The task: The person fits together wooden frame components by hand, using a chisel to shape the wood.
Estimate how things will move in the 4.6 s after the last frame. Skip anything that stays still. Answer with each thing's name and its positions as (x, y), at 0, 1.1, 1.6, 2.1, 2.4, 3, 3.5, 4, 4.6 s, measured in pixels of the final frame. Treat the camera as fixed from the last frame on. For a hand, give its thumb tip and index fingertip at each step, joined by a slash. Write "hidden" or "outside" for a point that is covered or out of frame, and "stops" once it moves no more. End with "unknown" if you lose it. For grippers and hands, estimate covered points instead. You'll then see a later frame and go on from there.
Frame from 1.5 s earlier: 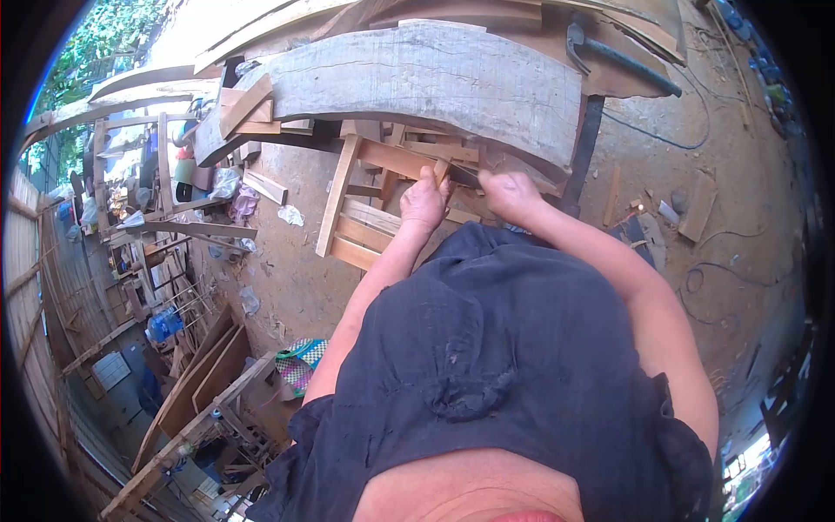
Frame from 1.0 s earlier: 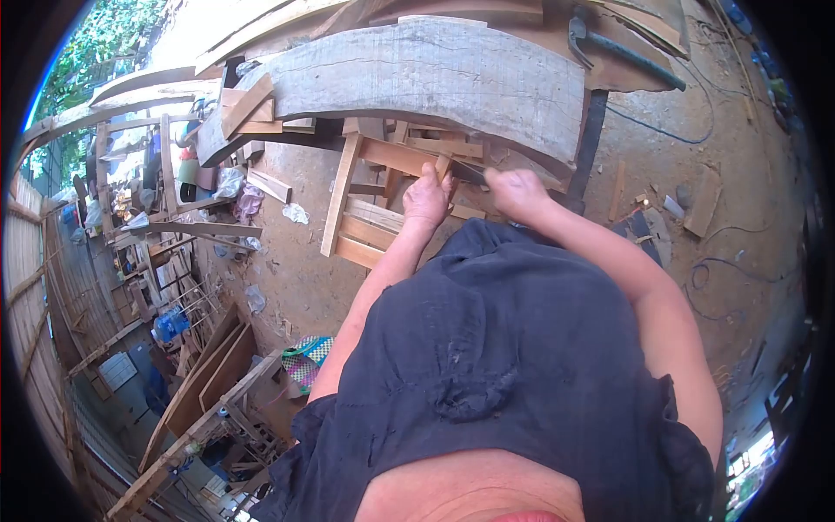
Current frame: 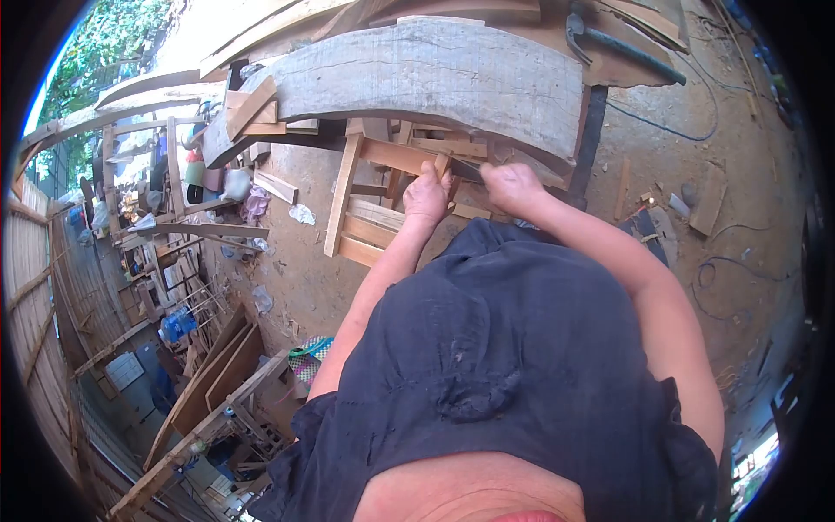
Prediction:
hand saw with dark blade: (465, 170) (468, 170) (463, 168) (451, 162) (465, 169) (448, 163) (439, 152) (461, 170) (460, 169)
right hand: (493, 184)/(493, 180) (506, 188)/(507, 187) (487, 179)/(490, 177) (468, 169)/(467, 164) (496, 182)/(498, 179) (456, 167)/(460, 158) (456, 166)/(458, 160) (489, 174)/(488, 169) (485, 175)/(483, 169)

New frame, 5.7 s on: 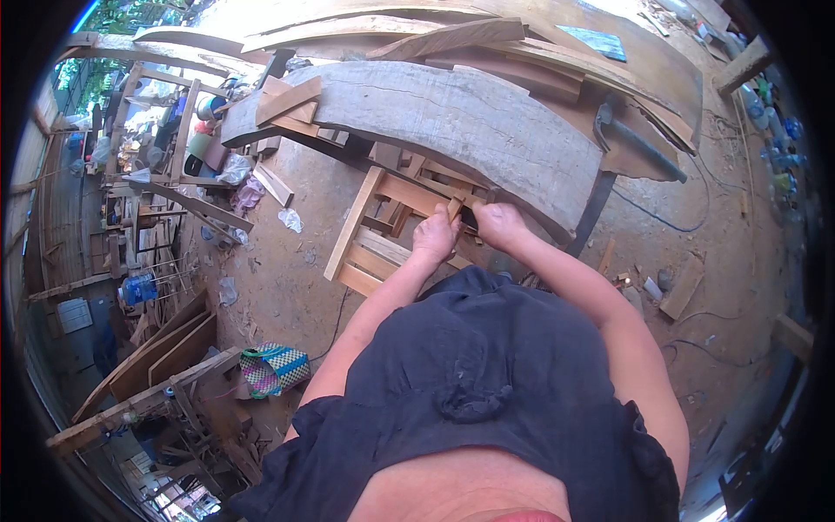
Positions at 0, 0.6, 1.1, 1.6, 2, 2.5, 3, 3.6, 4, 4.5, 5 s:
right hand: (486, 223)/(486, 217) (481, 218)/(479, 213) (478, 217)/(476, 212) (479, 217)/(478, 212) (503, 235)/(502, 229) (513, 242)/(511, 236) (510, 239)/(507, 234) (509, 239)/(506, 234) (475, 216)/(477, 209) (479, 221)/(486, 219) (479, 218)/(477, 205)

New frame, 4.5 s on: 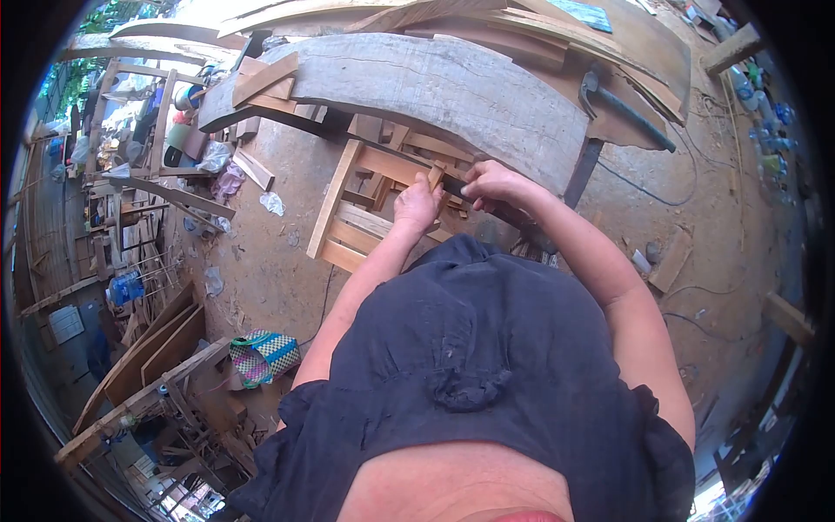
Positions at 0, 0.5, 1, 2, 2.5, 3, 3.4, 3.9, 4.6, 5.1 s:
right hand: (464, 188)/(471, 186) (464, 185)/(461, 172) (460, 192)/(468, 182) (467, 187)/(475, 183) (495, 204)/(497, 202) (474, 192)/(478, 190) (459, 180)/(465, 182) (466, 185)/(468, 183) (460, 181)/(464, 181) (481, 191)/(482, 191)

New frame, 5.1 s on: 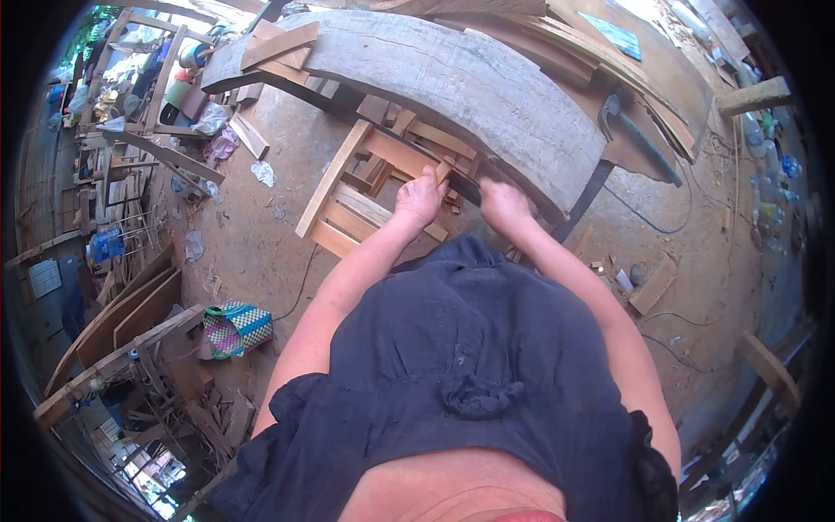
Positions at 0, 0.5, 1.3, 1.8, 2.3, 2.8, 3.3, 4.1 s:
hand saw with dark blade: (462, 185) (469, 191) (447, 178) (450, 179) (450, 176) (450, 171) (467, 181) (440, 160)
left hand: (445, 183)/(428, 180) (441, 180)/(422, 178) (424, 158)/(404, 166) stops
right hand: (488, 195)/(489, 194) (506, 213)/(505, 211) (470, 185)/(470, 181) (469, 184)/(470, 179) (476, 186)/(476, 182) (472, 183)/(478, 183) (498, 207)/(504, 206) (462, 176)/(469, 178)

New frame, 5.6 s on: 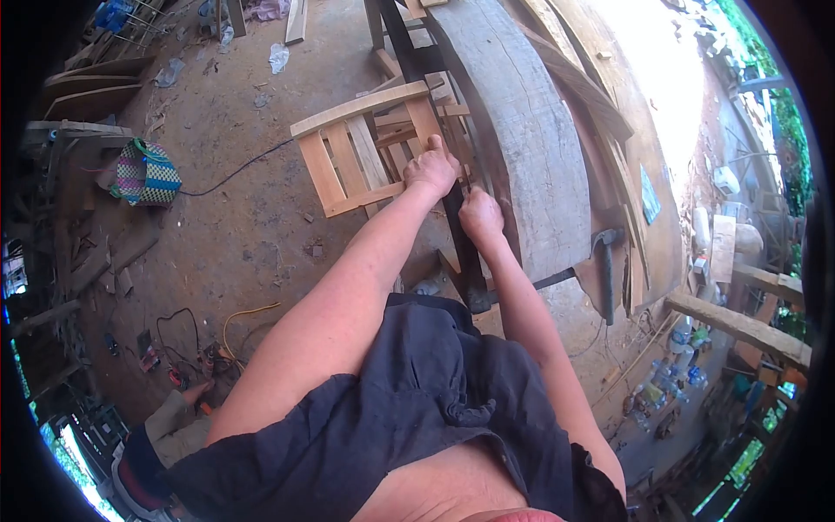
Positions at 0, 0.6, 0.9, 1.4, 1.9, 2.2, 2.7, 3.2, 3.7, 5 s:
hand saw with dark blade: (463, 176) (464, 177) (472, 198) (468, 191) (462, 178) (462, 176) (472, 204) (463, 183) stops
right hand: (468, 197)/(472, 203) (468, 197)/(471, 203) (478, 238)/(482, 243) (472, 224)/(477, 230) (468, 197)/(470, 201) (468, 196)/(470, 201) (478, 243)/(482, 247) (469, 206)/(472, 213) stops

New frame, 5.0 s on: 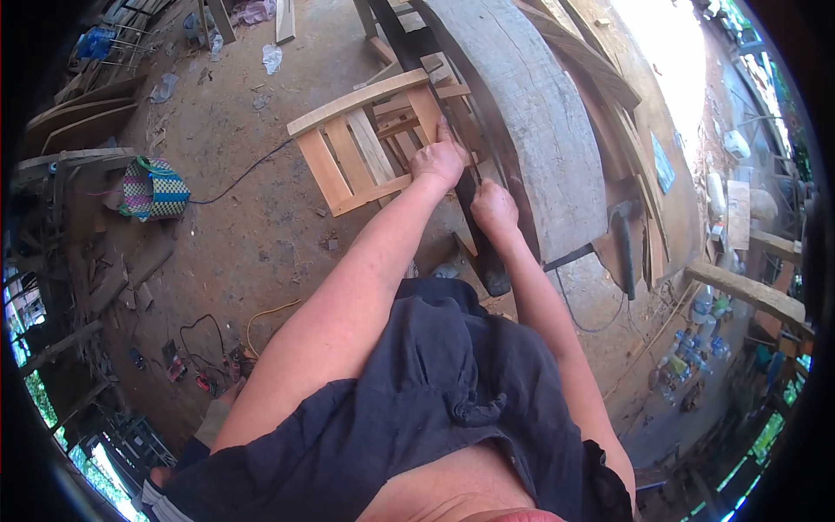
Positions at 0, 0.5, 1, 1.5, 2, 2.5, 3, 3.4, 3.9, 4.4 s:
hand saw with dark blade: (471, 164) (471, 161) (478, 181) (468, 154) (480, 186) (467, 154) (470, 160) (469, 156) (466, 151) (477, 183)
right hand: (480, 188)/(484, 196) (481, 188)/(483, 191) (489, 219)/(494, 225) (476, 180)/(479, 185) (492, 224)/(498, 230) (478, 184)/(483, 188) (483, 191)/(486, 196) (479, 187)/(483, 193) (474, 176)/(478, 181) (486, 219)/(493, 226)

